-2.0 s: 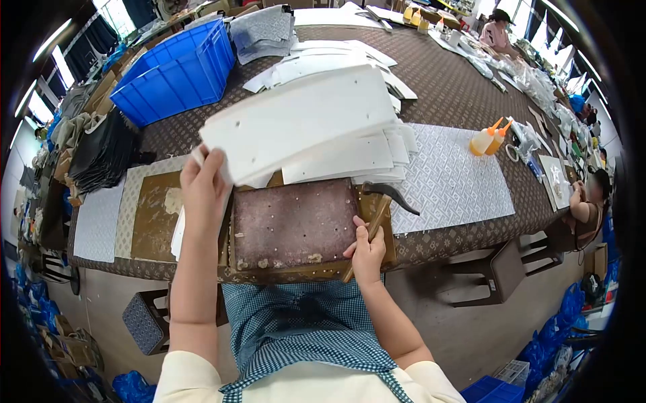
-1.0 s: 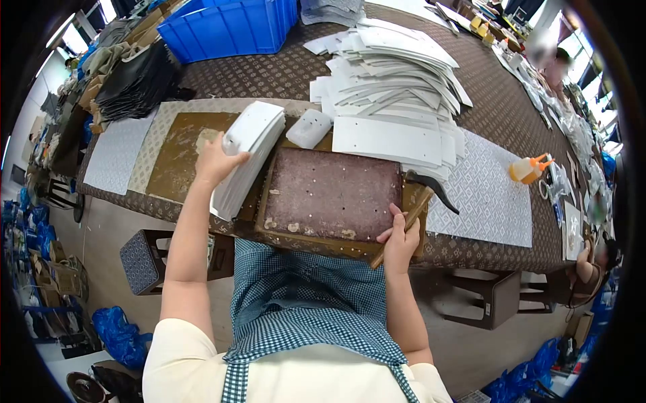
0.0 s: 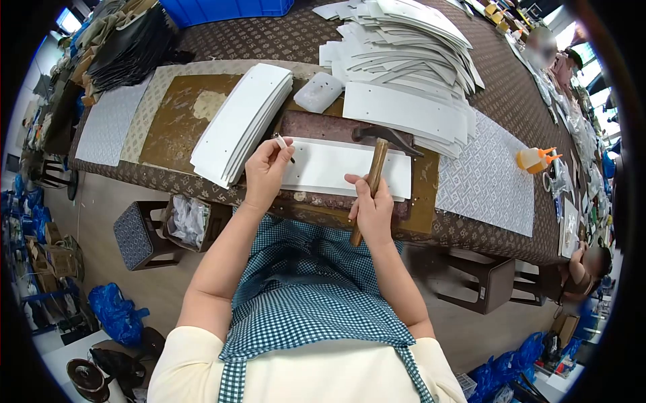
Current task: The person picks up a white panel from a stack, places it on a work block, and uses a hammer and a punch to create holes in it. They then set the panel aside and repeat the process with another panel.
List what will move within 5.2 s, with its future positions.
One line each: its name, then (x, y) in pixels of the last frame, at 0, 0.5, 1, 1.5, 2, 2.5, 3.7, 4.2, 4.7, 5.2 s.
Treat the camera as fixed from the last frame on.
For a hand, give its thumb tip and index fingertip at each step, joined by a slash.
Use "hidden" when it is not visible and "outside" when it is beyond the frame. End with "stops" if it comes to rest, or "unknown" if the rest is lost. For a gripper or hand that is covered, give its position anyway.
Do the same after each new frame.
wooden-handled hammer: (376, 171) (379, 169) (446, 50) (444, 30) (362, 163) (368, 163) (333, 168) (347, 175) (429, 188) (429, 189)
small white-wrapped hole punch: (285, 147) (295, 137) (301, 134) (302, 133) (302, 132) (283, 152) (299, 167) (300, 165) (286, 153) (388, 142)
left hand: (290, 148)/(289, 142) (300, 140)/(299, 134) (304, 142)/(302, 135) (304, 142)/(302, 135) (305, 142)/(306, 134) (291, 155)/(289, 148) (301, 172)/(299, 165) (302, 172)/(299, 165) (298, 162)/(291, 164) (392, 150)/(392, 144)
right hand: (363, 179)/(362, 184) (364, 178)/(362, 182) (371, 111)/(371, 109) (356, 88)/(363, 88) (350, 170)/(348, 174) (355, 169)/(355, 174) (341, 197)/(358, 193) (351, 203)/(366, 202) (417, 188)/(412, 192) (417, 191)/(413, 194)

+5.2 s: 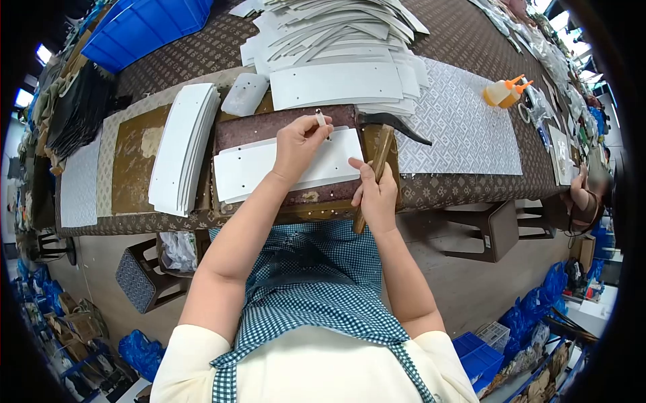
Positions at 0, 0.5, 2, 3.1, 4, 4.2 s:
wooden-handled hammer: (381, 158) (387, 137) (378, 164) (429, 131) (403, 173) (395, 154)
small white-wrapped hole punch: (322, 122) (330, 124) (319, 120) (342, 155) stops
left hand: (328, 129)/(327, 122) (334, 134)/(334, 129) (331, 129)/(320, 132) (346, 166)/(342, 162) stops
right hand: (367, 164)/(365, 169) (378, 154)/(378, 158) (364, 171)/(361, 172) (409, 162)/(409, 164) (393, 195)/(395, 201) (380, 165)/(377, 169)

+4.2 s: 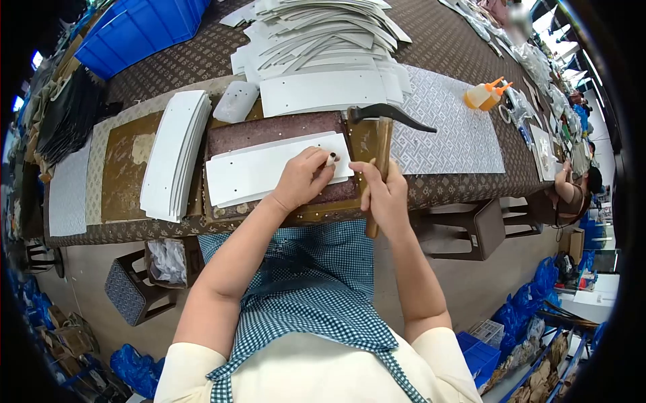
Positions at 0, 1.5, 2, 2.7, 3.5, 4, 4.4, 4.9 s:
wooden-handled hammer: (383, 154) (377, 158) (374, 156) (374, 156) (391, 169) (294, 156) stops
small white-wrapped hole punch: (331, 159) (218, 19) hidden hidden (243, 119) (199, 182) (202, 153) (213, 147)
bunch of white panels: (169, 151) (169, 151) (173, 141) (189, 142) (271, 169) stops
left hand: (335, 169)/(329, 164) (232, 17)/(236, 11) (180, 156)/(146, 145) (181, 140)/(164, 126) (252, 126)/(250, 120) (207, 181)/(200, 173) (206, 150)/(205, 145) (218, 149)/(215, 144)
right hand: (369, 164)/(365, 169) (364, 159)/(358, 161) (360, 159)/(355, 159) (360, 158)/(355, 160) (370, 177)/(366, 176) (283, 170)/(285, 172) (284, 165)/(286, 168) (284, 163)/(286, 168)

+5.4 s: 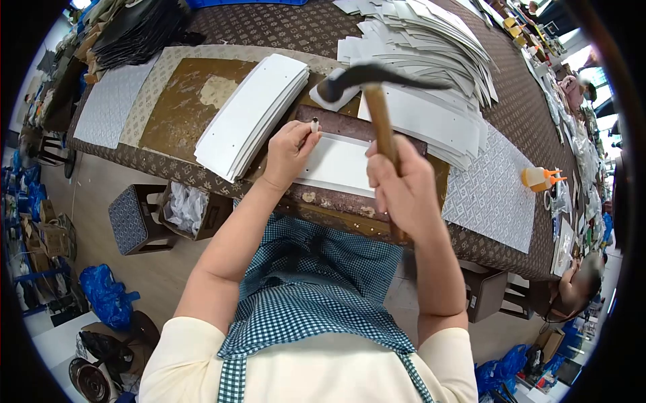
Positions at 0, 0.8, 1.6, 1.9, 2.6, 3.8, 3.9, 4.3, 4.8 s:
wooden-handled hammer: (382, 126) (350, 133) (382, 168) (382, 168) (391, 142) (440, 191) (436, 193) (440, 197) (439, 199)
small white-wrapped hole punch: (315, 125) (315, 128) (297, 140) (297, 156) (309, 157) (306, 156) (305, 154) (361, 142) (408, 148)
left hand: (319, 135)/(316, 129) (317, 135)/(315, 129) (304, 145)/(302, 140) (304, 161)/(302, 155) (312, 167)/(312, 160) (310, 165)/(310, 158) (308, 161)/(302, 159) (365, 148)/(365, 141) (409, 158)/(409, 153)
right hand: (372, 155)/(372, 159) (362, 151)/(373, 154) (370, 173)/(363, 176) (371, 172)/(365, 178) (378, 178)/(374, 180) (429, 191)/(419, 195) (427, 193)/(419, 195) (428, 199)/(421, 198) (429, 199)/(422, 197)

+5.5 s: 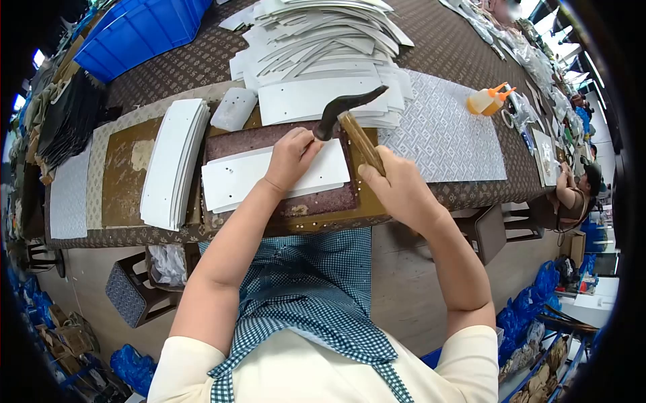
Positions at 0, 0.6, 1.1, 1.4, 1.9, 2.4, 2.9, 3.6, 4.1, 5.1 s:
wooden-handled hammer: (363, 144) (366, 146) (363, 168) (364, 168) (364, 171) (365, 170) (494, 152) (366, 181) (354, 163) (369, 166)
small white-wrapped hole punch: (317, 141) (316, 138) (311, 136) (300, 133) (313, 162) (316, 165) (326, 166) (326, 168) (323, 166) (150, 224)
bunch of white panels: (275, 175) (275, 175) (275, 175) (275, 175) (275, 175) (275, 175) (275, 175) (275, 175) (275, 175) (257, 167)
left hand: (320, 145)/(317, 141) (316, 143)/(313, 145) (315, 141)/(312, 142) (306, 138)/(304, 141) (318, 168)/(318, 159) (321, 172)/(323, 165) (326, 175)/(326, 170) (327, 175)/(322, 171) (327, 174)/(318, 168) (162, 207)/(159, 200)
right hand: (367, 162)/(380, 163) (363, 170)/(369, 173) (351, 179)/(345, 182) (351, 177)/(347, 182) (355, 175)/(348, 180) (355, 175)/(347, 177) (434, 197)/(427, 173) (380, 203)/(387, 200) (345, 168)/(342, 175) (356, 170)/(351, 169)

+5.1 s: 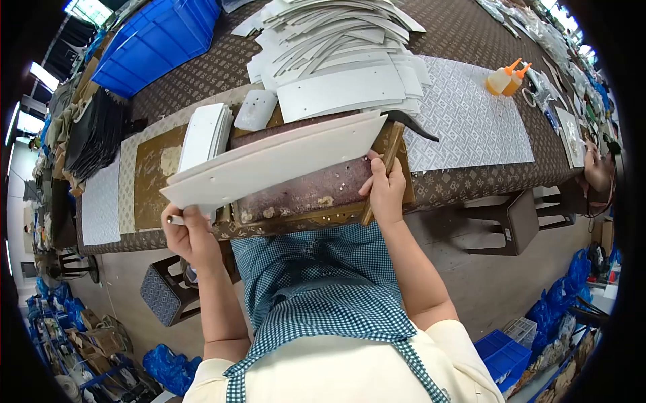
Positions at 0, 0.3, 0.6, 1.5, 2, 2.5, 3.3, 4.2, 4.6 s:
wooden-handled hammer: (391, 153) (389, 153) (389, 152) (388, 149) (393, 158) (336, 158) (310, 161) (166, 64) (292, 148)
small white-wrapped hole punch: (178, 220) (173, 152) (207, 32) hidden hidden (223, 170) (232, 159) (237, 153) (236, 153)
bunch of white panels: (278, 161) (276, 67) outside stops
bunch of white panels: (200, 139) (200, 139) (200, 139) (199, 156) (263, 131) (292, 168) stops
left hand: (189, 203)/(186, 198) (181, 141)/(183, 139) (218, 25)/(217, 21) (205, 169)/(180, 161) (243, 176)/(227, 136) (222, 164)/(225, 156) (237, 160)/(236, 156) stops
right hand: (377, 158)/(373, 158) (376, 160)/(372, 160) (375, 160)/(371, 159) (375, 157)/(371, 161) (382, 161)/(377, 163) (326, 173)/(324, 173) (300, 175)/(302, 179) (173, 136)/(192, 131) (285, 165)/(293, 170)

